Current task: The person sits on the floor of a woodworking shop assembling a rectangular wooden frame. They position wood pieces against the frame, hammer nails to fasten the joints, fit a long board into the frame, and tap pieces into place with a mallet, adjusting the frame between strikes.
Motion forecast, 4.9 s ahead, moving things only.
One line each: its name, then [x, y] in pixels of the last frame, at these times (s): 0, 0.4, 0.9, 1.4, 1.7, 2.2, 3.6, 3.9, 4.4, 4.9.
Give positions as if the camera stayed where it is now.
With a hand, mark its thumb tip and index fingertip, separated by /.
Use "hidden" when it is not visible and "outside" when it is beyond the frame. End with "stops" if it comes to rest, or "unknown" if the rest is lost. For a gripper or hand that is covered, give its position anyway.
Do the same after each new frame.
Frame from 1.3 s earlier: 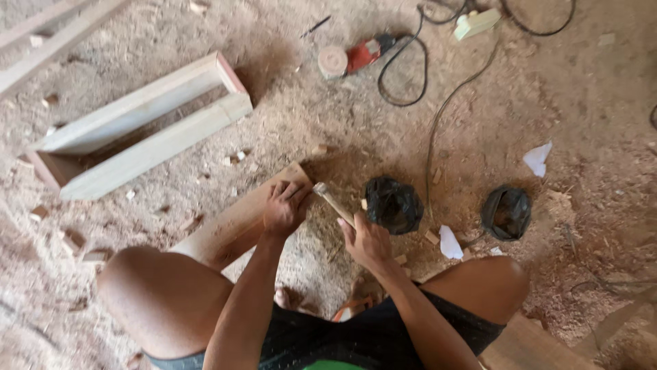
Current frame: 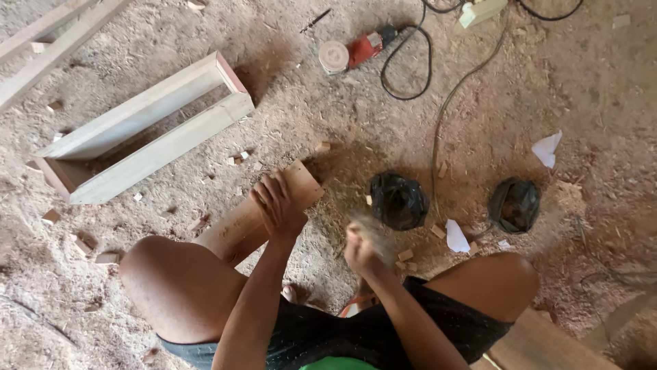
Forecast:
pinkish rectangular wooden frame: [251, 223] [248, 224] [234, 214] [208, 189] [206, 190] [229, 189] [234, 171] [247, 170] [256, 182] [247, 185]
wooden-handled hammer: [368, 236] [333, 207] [340, 195] [329, 219] [331, 234] [335, 229] stops
left hand: [293, 205]/[274, 170] [294, 206]/[274, 170] [296, 193]/[266, 155] [255, 154]/[240, 143] [253, 150]/[236, 134] [253, 162]/[242, 142] [210, 190]/[184, 162] [217, 192]/[193, 171] [230, 194]/[211, 183] [224, 197]/[208, 182]
right hand: [347, 218]/[351, 219] [340, 225]/[349, 222] [340, 216]/[350, 223] [332, 239]/[341, 253] [338, 248]/[350, 259] [338, 243]/[353, 239] [333, 239]/[342, 234] [338, 233]/[344, 226] stops

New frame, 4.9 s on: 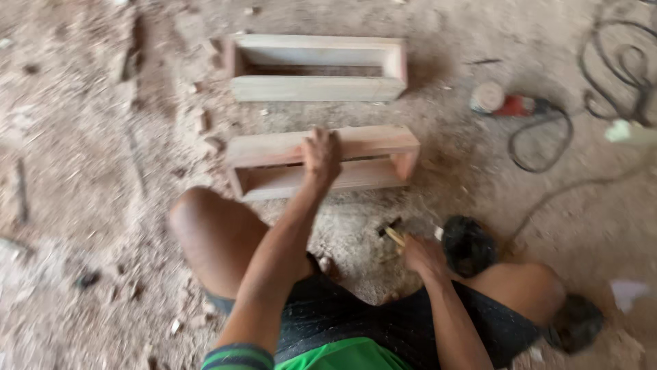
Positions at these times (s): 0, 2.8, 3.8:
pinkish rectangular wooden frame: [322, 162] [295, 142] [295, 142]
wooden-handled hammer: [395, 236] outside hidden
black plastic bag: [573, 323] outside hidden
left hand: [330, 156]/[327, 136] [337, 198]/[360, 140] [322, 178]/[344, 114]
right hand: [399, 249]/[407, 243] outside [562, 262]/[565, 252]

